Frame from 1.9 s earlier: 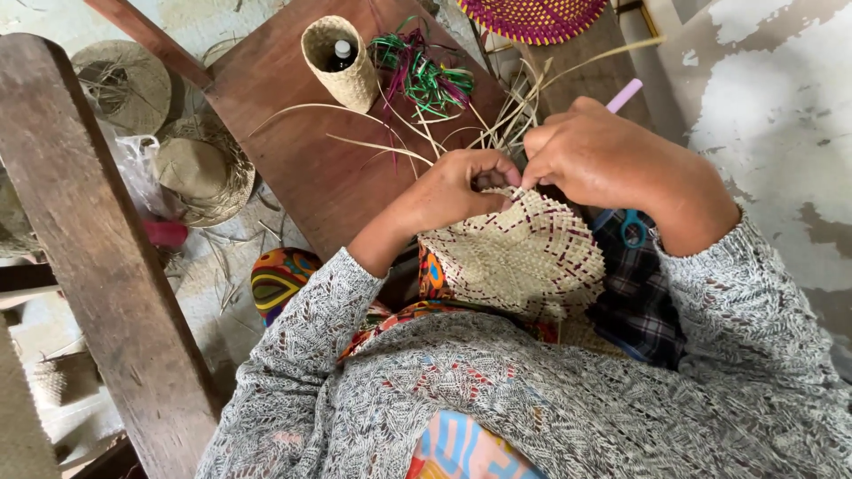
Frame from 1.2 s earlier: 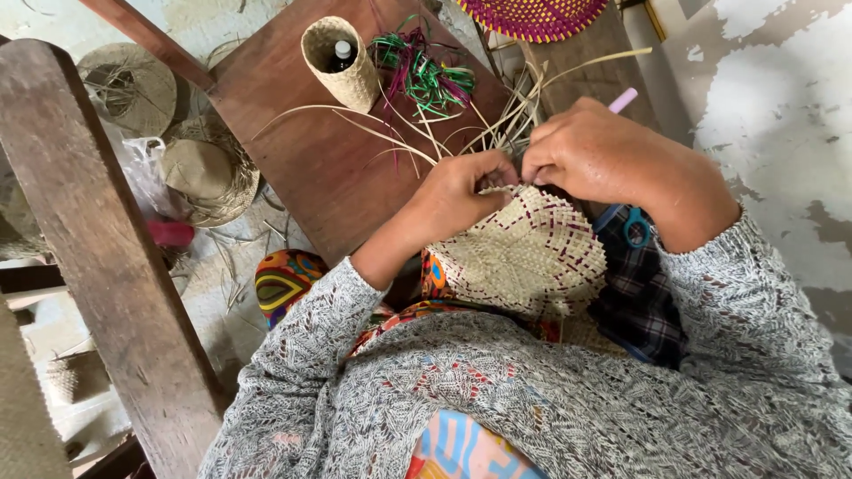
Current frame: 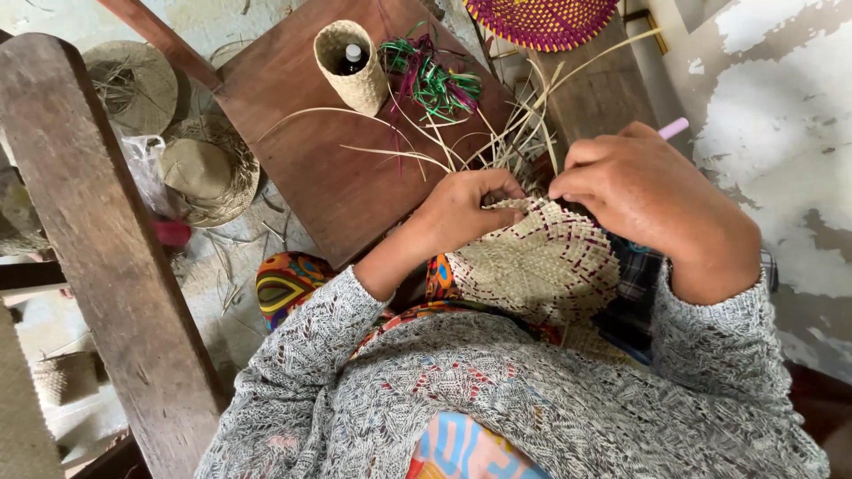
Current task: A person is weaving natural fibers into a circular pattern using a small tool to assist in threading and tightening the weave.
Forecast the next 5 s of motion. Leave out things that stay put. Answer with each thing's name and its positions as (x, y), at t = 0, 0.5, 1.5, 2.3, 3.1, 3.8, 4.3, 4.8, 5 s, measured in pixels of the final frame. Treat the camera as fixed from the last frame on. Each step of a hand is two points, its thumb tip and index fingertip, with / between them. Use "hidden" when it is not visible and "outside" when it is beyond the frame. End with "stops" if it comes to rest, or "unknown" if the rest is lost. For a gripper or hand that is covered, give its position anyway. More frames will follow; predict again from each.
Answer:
small pink weaving tool: (671, 129) (669, 115) (709, 259) (680, 167) (680, 176) (693, 137) (694, 125) (681, 165) (676, 164)
left hand: (521, 214)/(520, 207) (517, 215)/(519, 205) (583, 154)/(577, 159) (514, 122)/(537, 113) (543, 191)/(539, 180) (534, 184)/(528, 182) (531, 186)/(527, 186) (531, 186)/(528, 185) (540, 190)/(531, 188)
right hand: (575, 202)/(547, 202) (583, 186)/(547, 201) (588, 238)/(566, 244) (567, 196)/(553, 200) (560, 188)/(564, 186) (600, 180)/(563, 189) (594, 184)/(559, 194) (586, 206)/(589, 221) (577, 208)/(579, 214)

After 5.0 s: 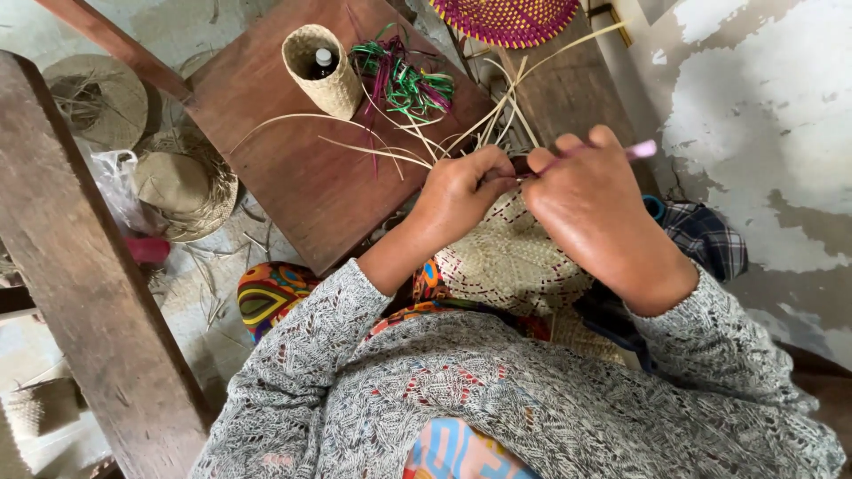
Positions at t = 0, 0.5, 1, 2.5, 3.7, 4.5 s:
round woven straw piece with purple pattern: (514, 253) (504, 248) (511, 257) (502, 256) (512, 254) (484, 237)
left hand: (512, 183)/(504, 181) (476, 137)/(484, 127) (524, 187)/(534, 161) (512, 205)/(522, 204) (508, 197)/(511, 181) (466, 169)/(473, 148)
right hand: (550, 198)/(553, 205) (548, 190)/(553, 144) (540, 173)/(553, 187) (557, 248)/(546, 227) (586, 219)/(523, 199) (467, 163)/(474, 150)

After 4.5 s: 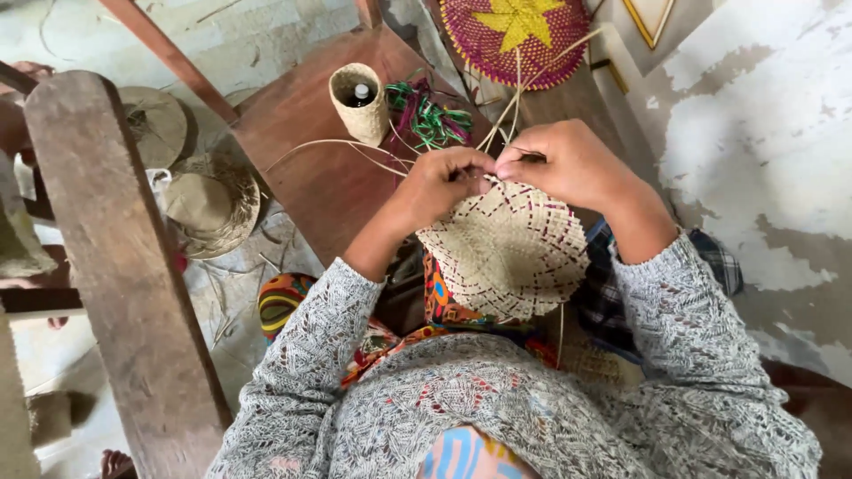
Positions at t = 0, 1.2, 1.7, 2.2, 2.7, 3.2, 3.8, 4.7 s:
left hand: (491, 189)/(497, 171) (491, 192)/(499, 181) (486, 196)/(491, 193) (493, 195)/(497, 191) (484, 188)/(493, 185) (500, 199)/(504, 191) (504, 193)/(504, 188) (476, 212)/(479, 200)
right hand: (494, 181)/(500, 171) (497, 188)/(499, 177) (501, 186)/(500, 170) (510, 168)/(511, 168) (527, 160)/(524, 159) (511, 194)/(515, 191) (526, 159)/(521, 161) (527, 190)/(524, 187)

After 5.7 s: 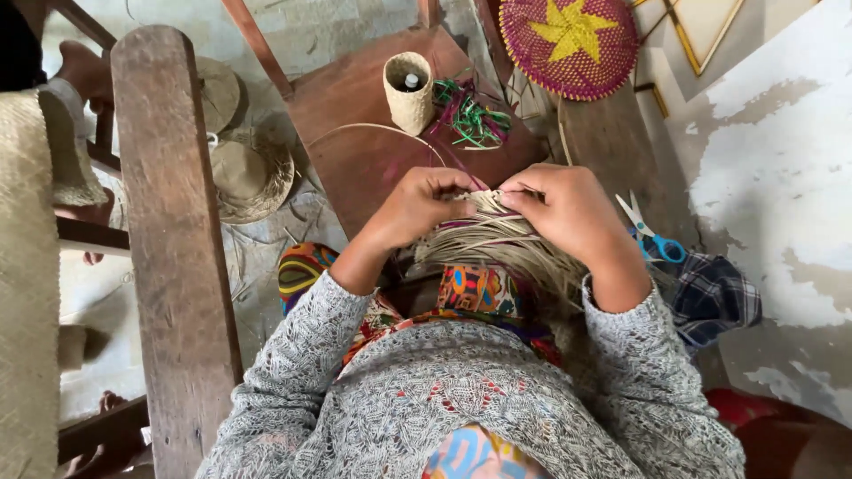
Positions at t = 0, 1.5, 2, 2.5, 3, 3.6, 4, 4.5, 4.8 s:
round woven straw piece with purple pattern: (495, 233) (442, 190) (429, 173) (420, 177) (421, 179) (442, 177) (430, 176) (437, 174) (438, 177)
left hand: (480, 216)/(485, 197) (390, 177)/(384, 171) (395, 162)/(392, 158) (374, 145)/(372, 147) (393, 161)/(387, 152) (395, 163)/(391, 151) (393, 162)/(388, 150) (388, 160)/(386, 149) (393, 167)/(390, 150)
right hand: (508, 197)/(504, 191) (436, 198)/(431, 180) (451, 142)/(449, 133) (412, 142)/(406, 135) (416, 121)/(420, 104) (422, 184)/(417, 183) (418, 167)/(426, 163) (430, 172)/(429, 164) (426, 175)/(424, 174)

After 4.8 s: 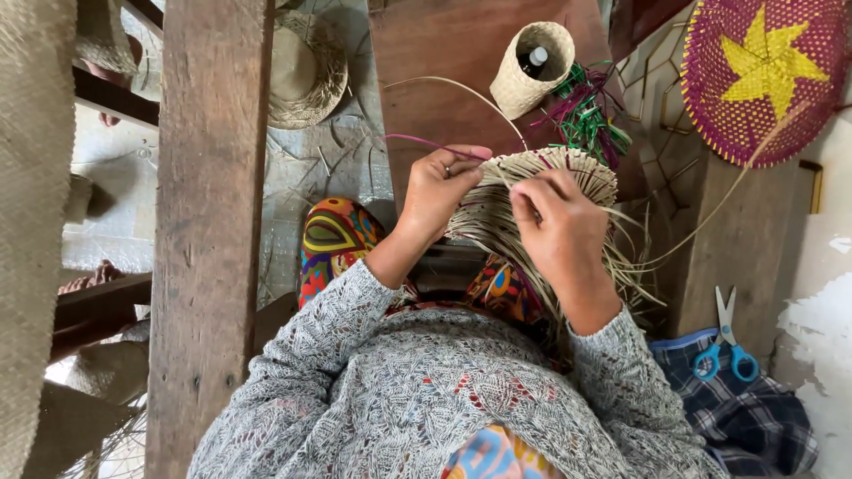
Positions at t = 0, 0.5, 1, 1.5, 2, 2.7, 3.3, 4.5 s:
left hand: (482, 169)/(485, 147) (478, 168)/(481, 147) (478, 170)/(481, 149) (482, 174)/(483, 153) (484, 175)/(483, 154) (487, 172)/(485, 153) (487, 167)/(483, 154) (521, 194)/(503, 195)
right hand: (517, 195)/(516, 194) (534, 183)/(543, 180) (529, 189)/(516, 183) (527, 196)/(513, 190) (527, 200)/(512, 196) (527, 196)/(515, 188) (524, 179)/(513, 180) (505, 188)/(506, 181)

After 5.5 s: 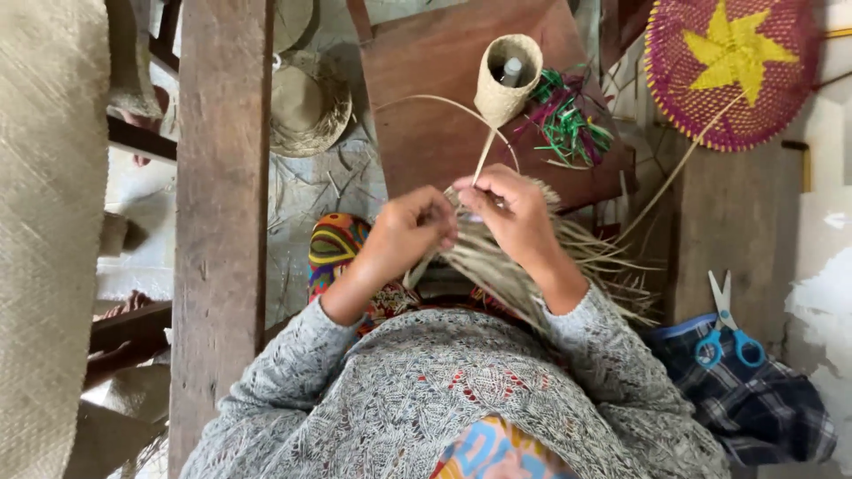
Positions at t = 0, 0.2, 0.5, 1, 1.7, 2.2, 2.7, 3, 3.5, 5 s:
round woven straw piece with purple pattern: (499, 237) (485, 244) (470, 257) (477, 237) (504, 210) (504, 214) (503, 215) (505, 212) stops
left hand: (450, 224)/(453, 216) (446, 256)/(452, 251) (465, 181)/(467, 153) (389, 173)/(395, 173) (443, 216)/(448, 212) (447, 202)/(452, 198) (449, 201)/(453, 196) (452, 185)/(453, 176) (479, 192)/(482, 184) (473, 193)/(474, 186)
right hand: (458, 193)/(461, 196) (482, 168)/(484, 178) (454, 199)/(457, 206) (448, 239)/(447, 244) (479, 203)/(472, 197) (484, 200)/(478, 195) (480, 204)/(477, 200) (487, 203)/(477, 199) (501, 203)/(492, 196) (505, 219)/(516, 215)

